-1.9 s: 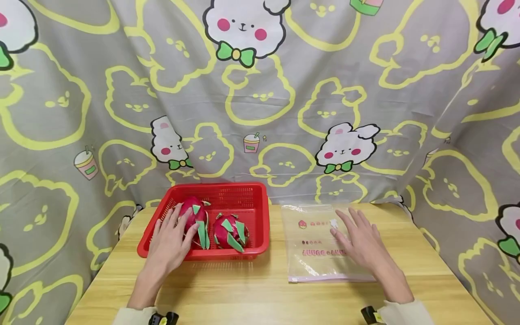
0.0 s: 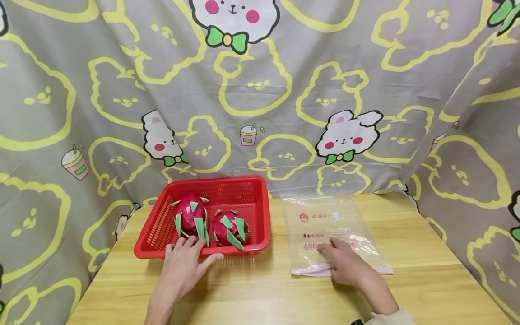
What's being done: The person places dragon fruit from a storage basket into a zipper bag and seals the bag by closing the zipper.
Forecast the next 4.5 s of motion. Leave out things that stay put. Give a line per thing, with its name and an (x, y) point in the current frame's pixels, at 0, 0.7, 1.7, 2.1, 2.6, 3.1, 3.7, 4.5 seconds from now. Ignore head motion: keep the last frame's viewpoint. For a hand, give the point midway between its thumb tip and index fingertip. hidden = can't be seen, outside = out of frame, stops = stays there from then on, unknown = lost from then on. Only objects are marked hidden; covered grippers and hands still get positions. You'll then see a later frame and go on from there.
clear zipper bag: (329, 234) (323, 232) (337, 216) (343, 223) (361, 222) (364, 230) (355, 239) (357, 234)
right hand: (328, 261) (317, 234) (360, 214) (362, 209) (385, 206) (393, 216) (381, 229) (388, 226)

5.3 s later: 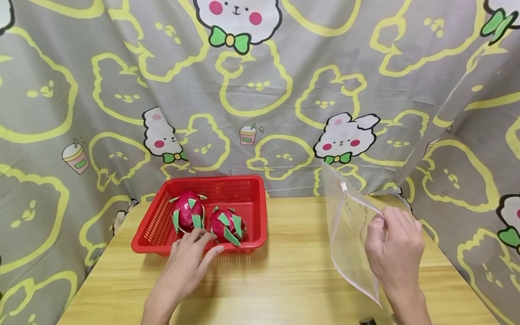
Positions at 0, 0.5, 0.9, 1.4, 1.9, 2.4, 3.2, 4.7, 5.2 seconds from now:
clear zipper bag: (352, 231) (347, 235) (341, 235) (325, 238) (312, 231) (315, 217) (298, 230) (306, 229) (311, 214)
left hand: (221, 245) (279, 242) (314, 248) (302, 240) (276, 228) (271, 225) (276, 230) (280, 235) (263, 229)
right hand: (384, 224) (377, 227) (371, 227) (344, 230) (349, 231) (362, 224) (314, 229) (335, 225) (362, 225)

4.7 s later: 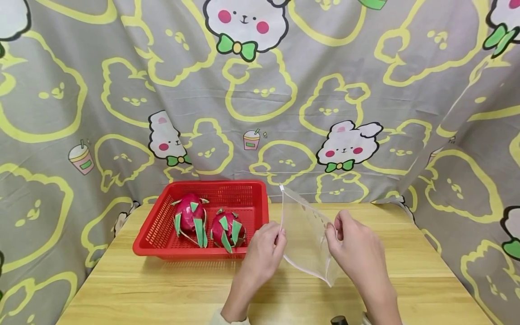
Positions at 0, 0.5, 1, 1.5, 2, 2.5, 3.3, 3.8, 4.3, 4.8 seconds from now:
clear zipper bag: (309, 235) (314, 219) (309, 225) (309, 219) (312, 220) (322, 227) (321, 228) stops
left hand: (282, 241) (266, 234) (274, 237) (270, 235) (273, 236) (277, 235) (236, 224) (225, 230) stops
right hand: (338, 231) (365, 232) (347, 225) (352, 223) (354, 222) (355, 222) (353, 223) stops

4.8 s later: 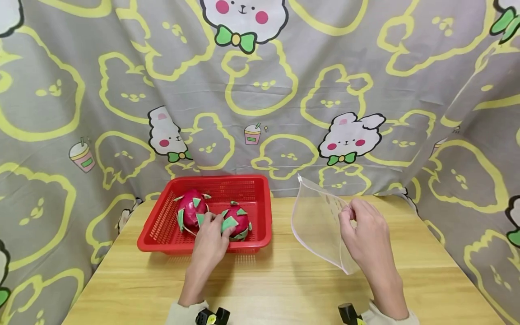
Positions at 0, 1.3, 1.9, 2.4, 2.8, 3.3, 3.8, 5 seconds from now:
pink dragon fruit with green leaves: (235, 221) (236, 216) (236, 213) (238, 214) (239, 213) (241, 208) (241, 206) (245, 206)

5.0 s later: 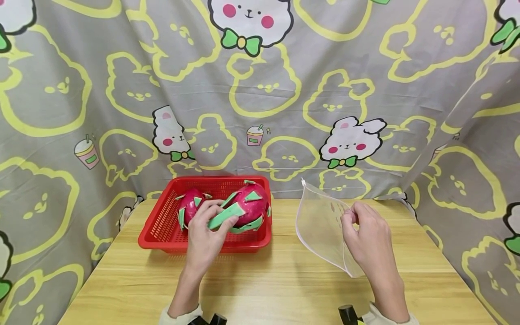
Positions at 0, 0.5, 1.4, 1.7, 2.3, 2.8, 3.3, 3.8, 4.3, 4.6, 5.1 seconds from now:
clear zipper bag: (323, 227) (323, 227) (322, 227) (320, 227) (317, 228) (317, 228) (318, 230) (322, 234) (326, 239) stops
pink dragon fruit with green leaves: (247, 206) (249, 206) (253, 206) (255, 206) (260, 208) (267, 211) (275, 215) (282, 221) (286, 224) stops
left hand: (234, 220) (234, 220) (234, 223) (236, 223) (236, 225) (242, 227) (248, 231) (259, 235) (267, 239) stops
right hand: (353, 221) (353, 221) (351, 220) (350, 220) (346, 220) (344, 221) (342, 222) (341, 222) (335, 225) (331, 226) (320, 229)

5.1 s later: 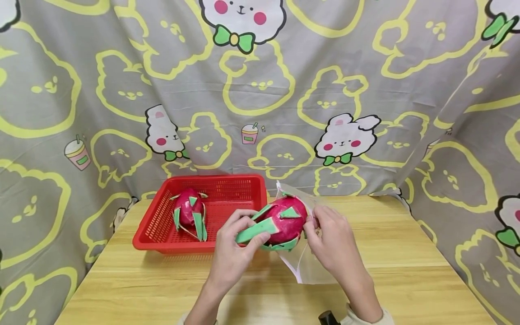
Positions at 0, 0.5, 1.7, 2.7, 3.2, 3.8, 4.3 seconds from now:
clear zipper bag: (318, 238) (321, 246) (322, 248) (321, 245) (327, 246) (317, 240) (310, 234)
pink dragon fruit with green leaves: (282, 222) (287, 239) (297, 265) (295, 252) (302, 247) (295, 236) (301, 236)
left hand: (266, 237) (278, 250) (292, 268) (287, 254) (300, 256) (299, 258) (294, 249)
right hand: (316, 227) (316, 227) (312, 234) (307, 245) (312, 236) (310, 239) (323, 229)

